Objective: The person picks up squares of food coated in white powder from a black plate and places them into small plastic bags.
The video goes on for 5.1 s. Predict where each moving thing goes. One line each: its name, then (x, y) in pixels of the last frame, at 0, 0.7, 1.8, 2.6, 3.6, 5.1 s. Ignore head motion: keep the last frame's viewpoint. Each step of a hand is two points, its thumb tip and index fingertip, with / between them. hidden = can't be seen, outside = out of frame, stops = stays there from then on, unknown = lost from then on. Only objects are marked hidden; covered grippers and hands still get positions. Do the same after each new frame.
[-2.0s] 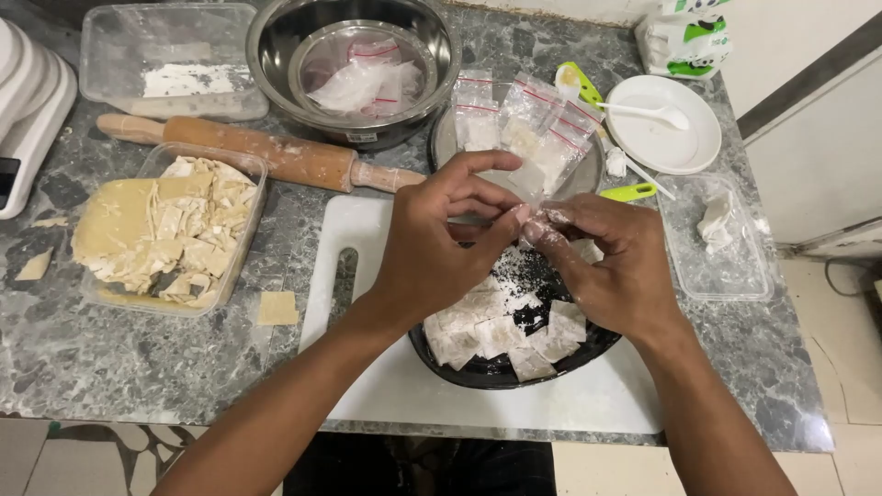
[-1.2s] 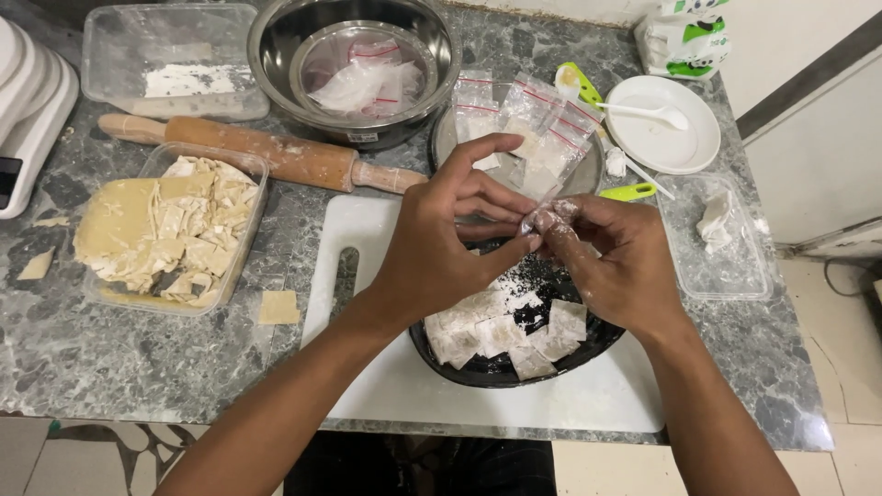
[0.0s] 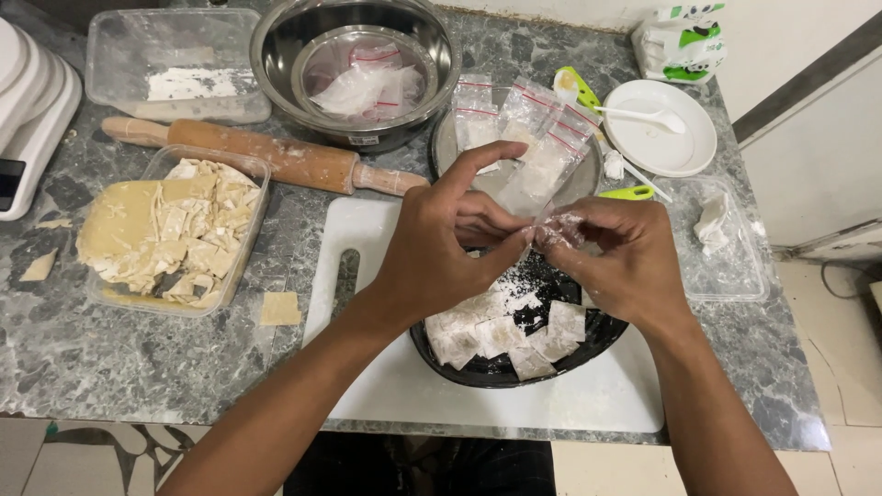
small clear zip bag with red seal: (540, 223) (542, 224) (510, 218) (508, 181) (504, 169) (543, 228)
left hand: (537, 240)/(525, 150) (531, 239)/(545, 205) (507, 220)/(496, 232) (504, 202)/(507, 196) (529, 229)/(531, 218) (560, 261)/(567, 198)
right hand: (545, 238)/(536, 230) (537, 236)/(545, 256) (541, 249)/(537, 229) (515, 255)/(519, 194) (521, 260)/(520, 196) (506, 302)/(500, 272)

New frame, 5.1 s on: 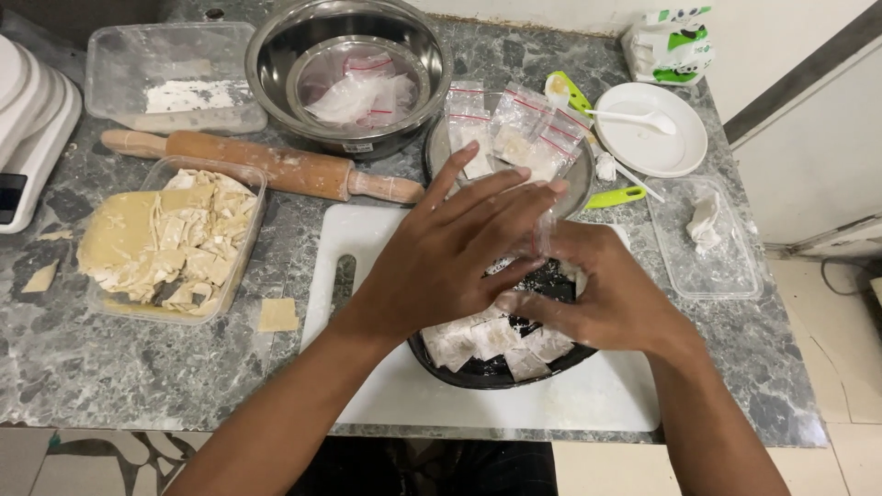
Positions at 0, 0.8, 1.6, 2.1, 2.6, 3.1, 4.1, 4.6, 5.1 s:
small clear zip bag with red seal: (531, 231) (503, 204) (503, 209) (497, 207) (499, 211) (511, 215) (520, 219) (530, 212) (539, 211)
powdered dough square: hidden (580, 258) (528, 260) (525, 259) (542, 256) (582, 227) (540, 221) hidden hidden
left hand: (550, 263)/(552, 202) (527, 227)/(518, 158) (528, 231)/(516, 163) (523, 227)/(512, 161) (526, 230)/(516, 159) (533, 245)/(529, 170) (536, 253)/(536, 174) (540, 256)/(534, 176) (529, 232)/(504, 135)
right hand: (496, 305)/(490, 275) (584, 271)/(586, 247) (515, 265)/(524, 279) (529, 291)/(515, 242) (534, 239)/(525, 241) (576, 205)/(589, 185) (542, 227)/(562, 186) (537, 235)/(550, 187) (546, 237)/(550, 225)

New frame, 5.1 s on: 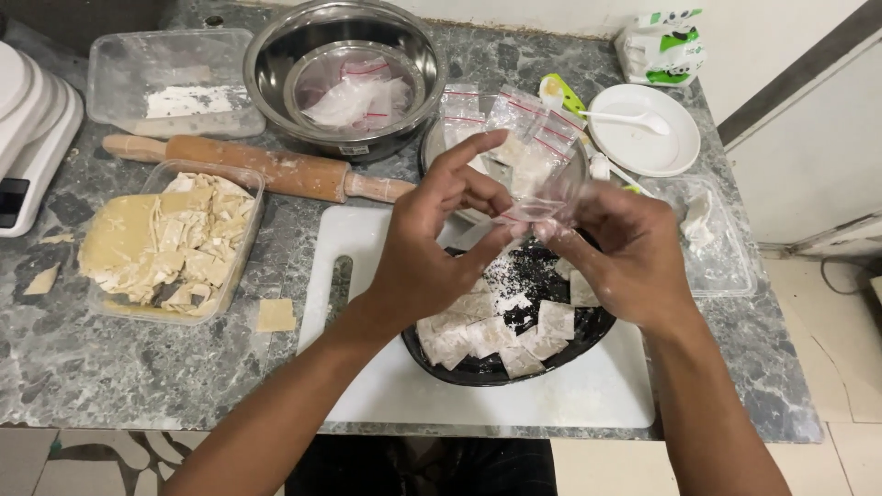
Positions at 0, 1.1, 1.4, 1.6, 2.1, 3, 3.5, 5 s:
small clear zip bag with red seal: (531, 209) (465, 69) hidden hidden hidden hidden hidden (406, 79)
small clear zip bag with red seal: hidden hidden hidden hidden (366, 65) (380, 85) (386, 104) (494, 203)
bunch of empty zip bags: (356, 99) (356, 99) (356, 99) (356, 99) (336, 82) (330, 94) (314, 97) (348, 91)
left hand: (521, 230)/(495, 135) (267, 134)/(262, 94) (275, 137)/(268, 98) (284, 134)/(281, 101) (336, 126)/(283, 93) (351, 126)/(304, 98) (359, 131)/(319, 99) (530, 243)/(514, 152)
right hand: (538, 235)/(542, 223) (461, 63)/(469, 54) (419, 79)/(386, 74) (391, 90)/(390, 74) (398, 28)/(393, 25) (418, 80)/(422, 78) (400, 79)/(402, 78) (558, 234)/(548, 189)

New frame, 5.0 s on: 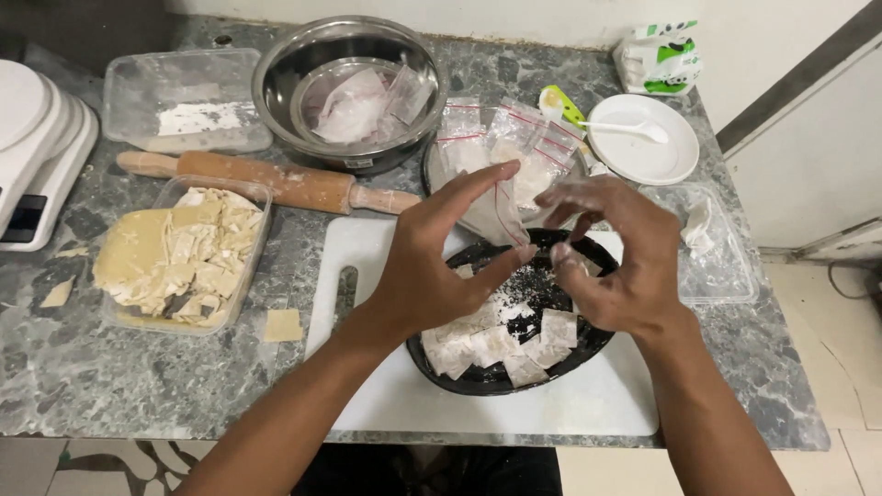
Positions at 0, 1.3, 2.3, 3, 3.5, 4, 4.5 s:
small clear zip bag with red seal: (496, 214) (524, 233) (508, 227) (489, 217) stops
powdered triangular dough piece: hidden hidden hidden hidden (515, 282) (562, 204) (566, 204)
left hand: (532, 252)/(514, 165) (527, 255)/(536, 198) (533, 256)/(522, 194) (518, 236)/(491, 165) (512, 231)/(502, 175) stops
right hand: (559, 243)/(549, 199) (492, 282)/(498, 256) (571, 229)/(516, 227) (492, 310)/(506, 296) (501, 307)/(516, 304) (603, 203)/(607, 186) (608, 196)/(604, 186)

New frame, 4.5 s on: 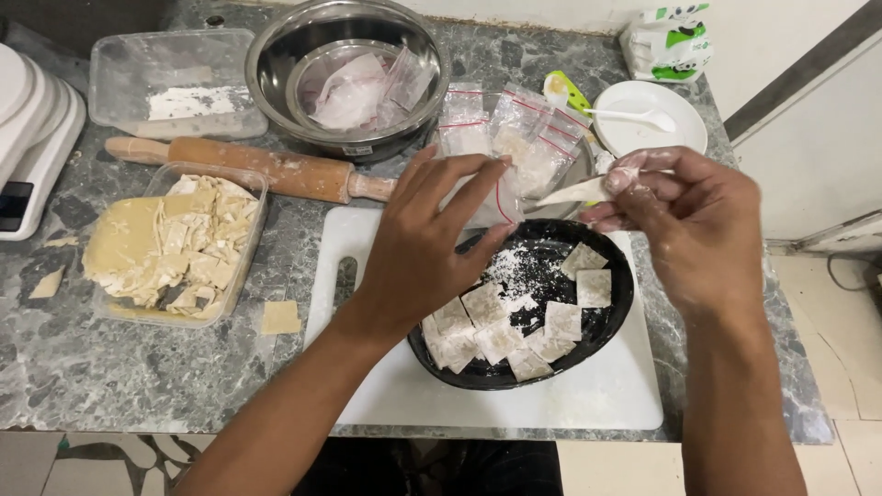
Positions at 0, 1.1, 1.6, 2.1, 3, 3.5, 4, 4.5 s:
powdered triangular dough piece: (572, 193) (544, 219) (539, 217) (523, 263) (558, 237) (547, 222) (561, 202) (581, 196)
right hand: (616, 185)/(612, 174) (548, 251)/(517, 203) (548, 229)/(563, 165) (551, 292)/(529, 289) (550, 235)/(540, 248) (540, 237)/(533, 238) (574, 235)/(558, 213) (581, 192)/(577, 191)

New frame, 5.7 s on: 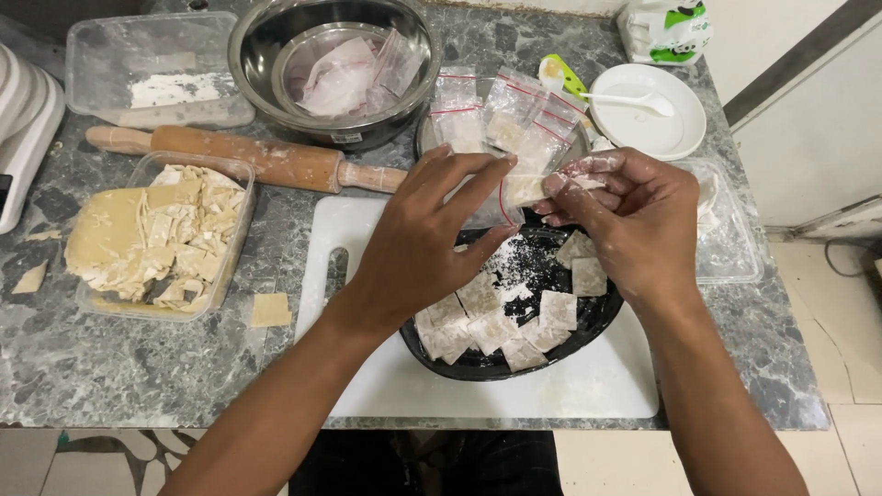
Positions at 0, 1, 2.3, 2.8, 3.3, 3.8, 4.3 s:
small clear zip bag with red seal: (496, 204) (501, 209) (539, 204) (529, 200) (534, 207) (524, 210) (652, 101)
powdered triangular dough piece: (535, 187) hidden (544, 222) (527, 220) (531, 225) (518, 230) (633, 120)
left hand: (517, 226)/(512, 160) (517, 228)/(519, 169) (511, 209)/(516, 164) (507, 203)/(507, 206) (510, 202)/(516, 191) (500, 186)/(514, 179) (428, 141)/(422, 109)
right hand: (547, 186)/(561, 177) (528, 210)/(534, 190) (579, 175)/(576, 166) (581, 174)/(574, 146) (572, 184)/(591, 138) (550, 196)/(558, 164) (668, 116)/(663, 119)

